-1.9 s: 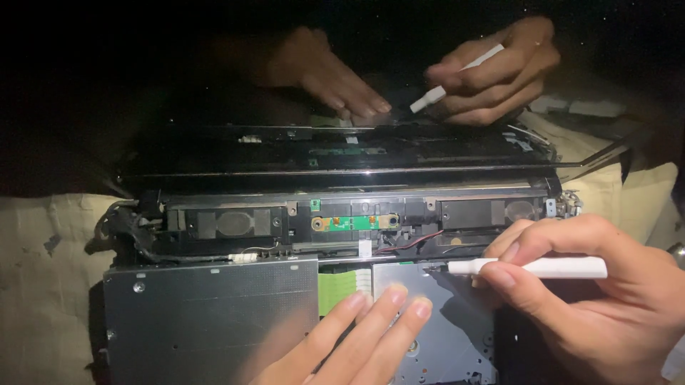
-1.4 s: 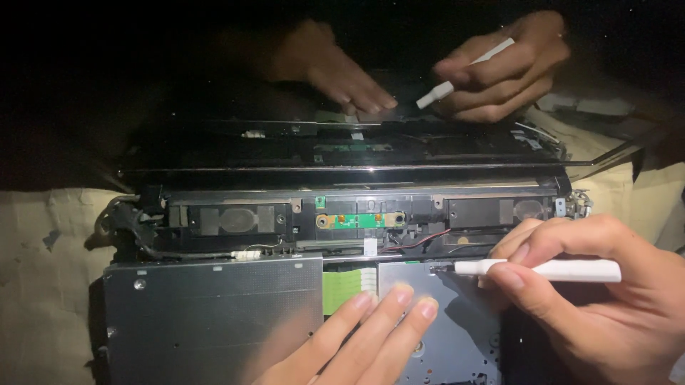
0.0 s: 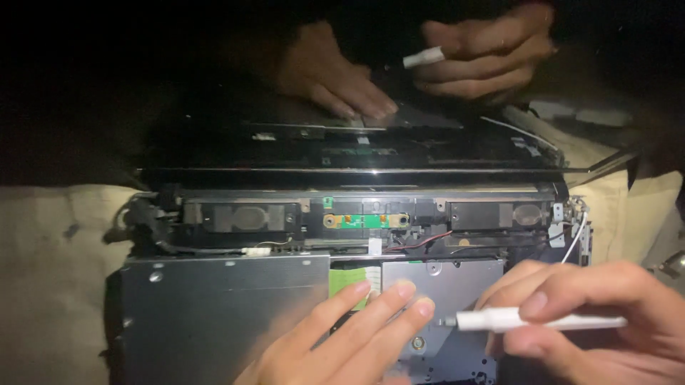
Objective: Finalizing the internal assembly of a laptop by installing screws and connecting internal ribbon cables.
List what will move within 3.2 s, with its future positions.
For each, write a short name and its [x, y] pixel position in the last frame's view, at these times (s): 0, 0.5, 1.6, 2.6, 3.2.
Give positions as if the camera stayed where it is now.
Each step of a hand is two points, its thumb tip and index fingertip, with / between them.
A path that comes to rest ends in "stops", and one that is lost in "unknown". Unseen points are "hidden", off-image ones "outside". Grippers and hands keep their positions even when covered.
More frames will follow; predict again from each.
white precision screwdriver: [530, 319] [514, 305] [495, 370] [490, 384] [478, 379]
left hand: [406, 363]/[419, 310] [377, 343]/[384, 302] [410, 374]/[400, 363] [409, 383]/[400, 369] [408, 375]/[401, 357]
right hand: [522, 344]/[538, 306] [508, 318]/[516, 288] outside/[504, 365] outside outside

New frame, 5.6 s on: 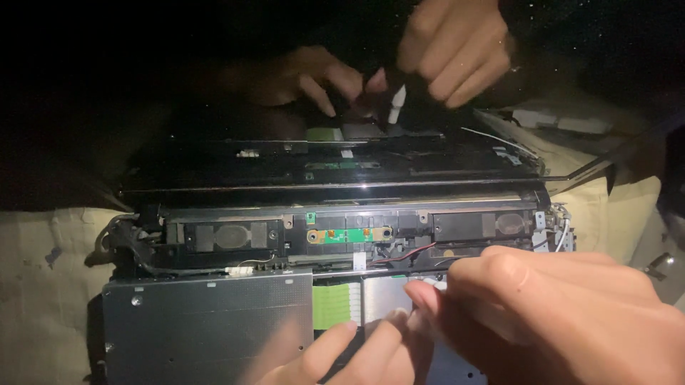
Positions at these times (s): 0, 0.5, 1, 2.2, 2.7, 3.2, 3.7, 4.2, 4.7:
white precision screwdriver: hidden [547, 347] outside outside outside outside outside [598, 315] [567, 335]
tiny silver screw: hidden hidden hidden hidden outside [543, 384] [536, 347] [480, 304] [468, 304]
left hand: [385, 339]/[418, 321] [393, 354]/[394, 329] outside outside outside/[362, 338] [361, 360]/[376, 340] [370, 354]/[337, 310] [373, 355]/[384, 321] [372, 367]/[396, 343]

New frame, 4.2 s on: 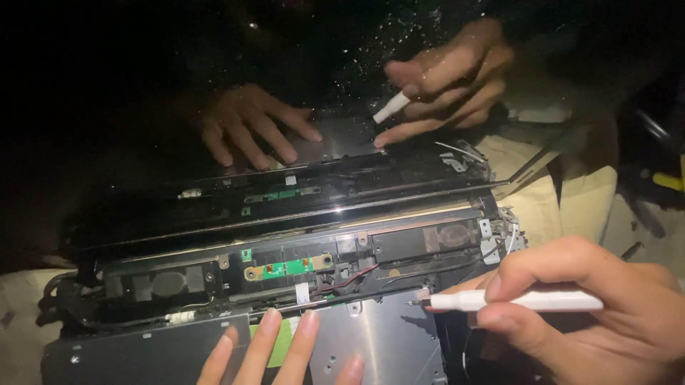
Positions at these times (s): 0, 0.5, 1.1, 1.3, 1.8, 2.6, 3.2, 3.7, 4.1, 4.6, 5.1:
white precision screwdriver: [511, 301] [488, 323] [533, 322] [577, 317] [541, 346] [478, 342] [472, 339] [473, 338] [470, 336] [471, 335] [478, 338]
tiny silver screw: [412, 303] [403, 305] [435, 302] [446, 301] [436, 326] [398, 323] [394, 325] [397, 325] [395, 324] [398, 315] [413, 319]
left hand: [343, 366]/[345, 331] [343, 378]/[358, 350] outside/[370, 365] outside/[353, 366] outside/[353, 376] outside/[359, 371] outside/[358, 383] outside outside [367, 373]/[356, 348] [364, 351]/[373, 336]
right hand: [483, 318]/[501, 294] [470, 349]/[486, 310] [513, 333]/[538, 304] [561, 330]/[585, 300] [503, 352]/[526, 340] [445, 349]/[466, 339] [444, 348]/[461, 338] [448, 348]/[465, 340] [447, 345]/[463, 337] [451, 347]/[467, 324] [508, 349]/[473, 356]

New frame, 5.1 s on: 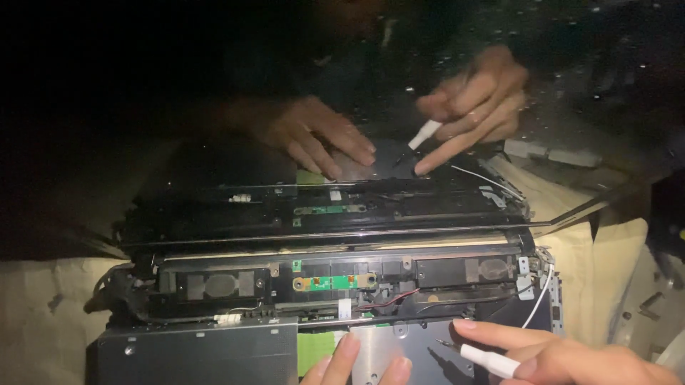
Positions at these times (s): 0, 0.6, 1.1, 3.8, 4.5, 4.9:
white precision screwdriver: [506, 368] [492, 367] [481, 368] [553, 371] outside [489, 379]
tiny silver screw: [440, 341] [409, 337] [405, 334] [451, 368] [407, 367] [402, 361]
left hand: [387, 367]/[405, 357] [413, 382]/[410, 354] outside/[411, 354] outside outside outside
right hand: [538, 383]/outside [471, 353]/outside [461, 336]/[484, 366] outside/[566, 354] [431, 374]/[454, 368] [432, 375]/[453, 352]

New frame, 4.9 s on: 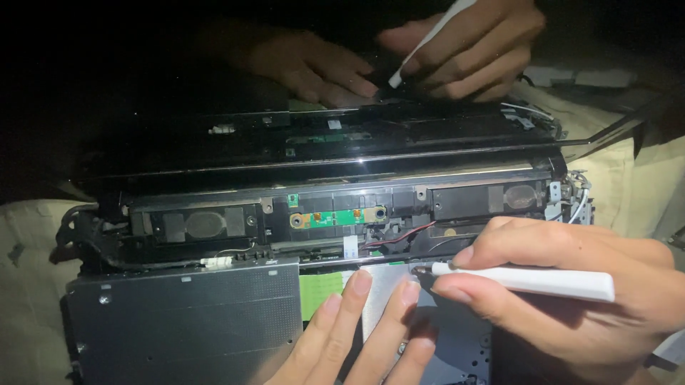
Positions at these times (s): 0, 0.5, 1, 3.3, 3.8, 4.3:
white precision screwdriver: [519, 279] [522, 282] [521, 289] hidden hidden [670, 360]
tiny silver screw: [414, 271] [415, 268] [417, 273] hidden hidden [499, 359]
left hand: [401, 343]/[424, 314] [394, 342]/[426, 316] [405, 347]/[424, 319] [393, 356]/[411, 311] [388, 357]/[413, 310] [401, 352]/[418, 314]
right hand: [450, 283]/[475, 254] [452, 281]/[472, 256] [452, 290]/[472, 268] unknown

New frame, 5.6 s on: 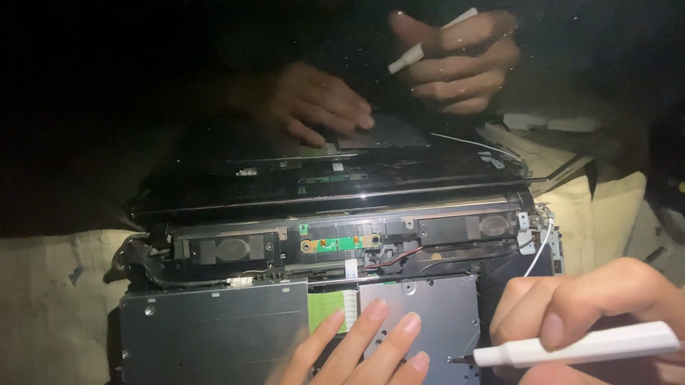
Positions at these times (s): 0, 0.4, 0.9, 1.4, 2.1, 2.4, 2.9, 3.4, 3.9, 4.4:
white precision screwdriver: [570, 348] [532, 372] outside outside outside outside outside outside hidden hidden
left hand: [413, 372]/[420, 346] outside outside outside outside outside outside outside outside outside
right hand: [526, 366]/[557, 323] outside outside outside outside outside outside outside outside outside

